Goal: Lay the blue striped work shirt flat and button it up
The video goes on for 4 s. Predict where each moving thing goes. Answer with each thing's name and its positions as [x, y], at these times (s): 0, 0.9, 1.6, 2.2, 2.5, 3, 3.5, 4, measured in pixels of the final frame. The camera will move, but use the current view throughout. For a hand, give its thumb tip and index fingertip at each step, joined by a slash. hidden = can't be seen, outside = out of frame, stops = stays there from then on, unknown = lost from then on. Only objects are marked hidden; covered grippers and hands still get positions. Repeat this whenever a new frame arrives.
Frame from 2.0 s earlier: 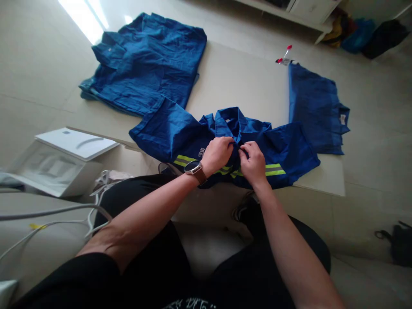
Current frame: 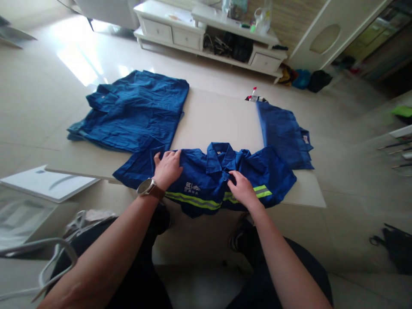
blue work shirt with yellow reflective stripes: [218, 191] [218, 190] [214, 191] [211, 193] [212, 191] [217, 167] [214, 158] [212, 157]
left hand: [182, 166]/[182, 150] [168, 155]/[172, 146] [165, 158]/[160, 163] [164, 155]/[162, 161] [158, 154]/[157, 160] [140, 90]/[132, 95] [190, 162]/[188, 147] [196, 170]/[199, 158]
right hand: [229, 180]/[227, 174] [244, 172]/[242, 166] [260, 174]/[262, 165] [264, 163]/[258, 152] [269, 170]/[261, 168] [304, 130]/[308, 127] [250, 178]/[249, 165] [242, 189]/[246, 176]

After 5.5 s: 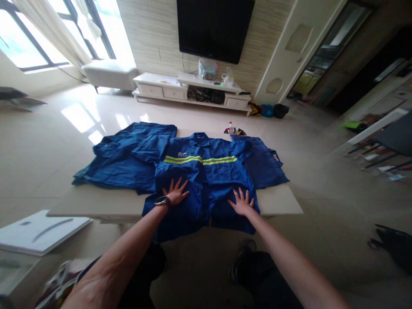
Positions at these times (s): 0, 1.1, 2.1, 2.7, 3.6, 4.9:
blue work shirt with yellow reflective stripes: [203, 179] [202, 169] stops
left hand: [189, 190]/[187, 180] [191, 178]/[189, 169] [198, 209]/[197, 206] [194, 220]/[201, 207] [197, 204]/[203, 204] [209, 239]/[207, 240]
right hand: [228, 199]/[234, 190] [224, 182]/[229, 174] [228, 204]/[222, 200] [229, 200]/[226, 191] [222, 205]/[215, 200] [223, 207]/[217, 206]

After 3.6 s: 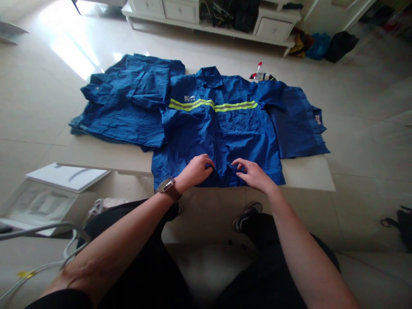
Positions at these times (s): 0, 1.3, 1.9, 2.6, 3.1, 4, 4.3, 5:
left hand: [210, 169]/[216, 169] [221, 205]/[218, 204] [220, 193]/[216, 192] [225, 178]/[220, 180] [234, 181]/[235, 196] [220, 189]/[225, 189] [221, 192]/[227, 189] [225, 188]/[222, 190]
right hand: [238, 172]/[231, 166] [240, 175]/[232, 173] [240, 175]/[233, 174] [235, 177]/[232, 176] [232, 176]/[230, 174] [235, 176]/[230, 175] [233, 180]/[225, 179] [244, 178]/[238, 173]

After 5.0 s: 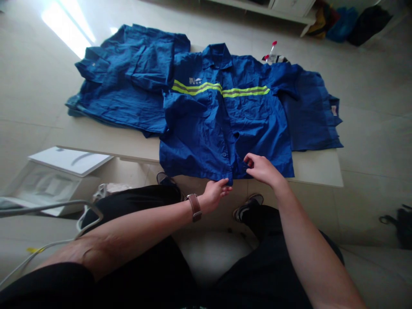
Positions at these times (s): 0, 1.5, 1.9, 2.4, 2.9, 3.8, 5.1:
left hand: [229, 179]/[226, 181] [234, 165]/[231, 162] [236, 163]/[233, 160] [238, 163]/[235, 161] [234, 161]/[234, 162] [236, 162]/[238, 162] [234, 158]/[234, 159]
right hand: [250, 169]/[244, 164] [238, 163]/[236, 164] [237, 162]/[236, 163] [237, 159]/[235, 160] [237, 161]/[234, 162] [237, 159]/[236, 159] [239, 159]/[235, 155]

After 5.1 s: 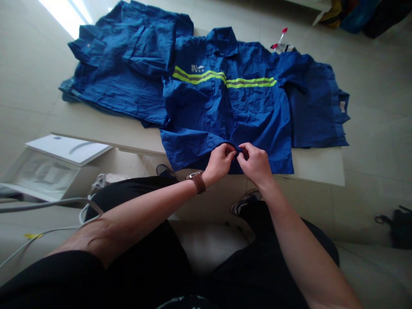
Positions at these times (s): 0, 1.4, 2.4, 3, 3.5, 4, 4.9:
left hand: [235, 152]/[236, 153] [234, 153]/[235, 154] [240, 152]/[238, 154] [241, 155]/[237, 156] [219, 166]/[217, 171] [227, 171]/[226, 171] [244, 193]/[237, 199]
right hand: [241, 153]/[236, 149] [239, 155]/[241, 151] [241, 150]/[247, 147] [241, 151]/[246, 145] [245, 158]/[241, 158] [236, 174]/[233, 172] [241, 159]/[231, 147]

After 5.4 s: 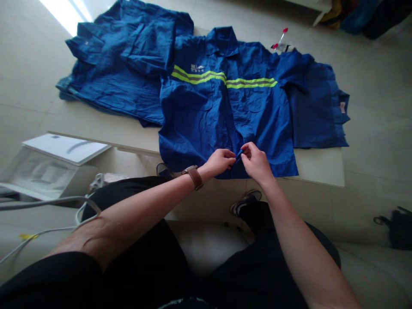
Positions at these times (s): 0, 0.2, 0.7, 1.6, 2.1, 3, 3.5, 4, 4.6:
left hand: [237, 161]/[236, 159] [239, 158]/[238, 155] [237, 154]/[241, 156] [226, 159]/[227, 154] [228, 153]/[231, 155] [228, 155]/[234, 148] [228, 154]/[236, 149] [228, 154]/[236, 150] [230, 151]/[236, 147]
right hand: [242, 154]/[240, 150] [242, 154]/[241, 150] [242, 148]/[243, 152] [239, 159]/[237, 158] [237, 158]/[233, 156] [236, 154]/[233, 154] [238, 151]/[234, 150] [236, 153]/[234, 153] [243, 153]/[240, 150]

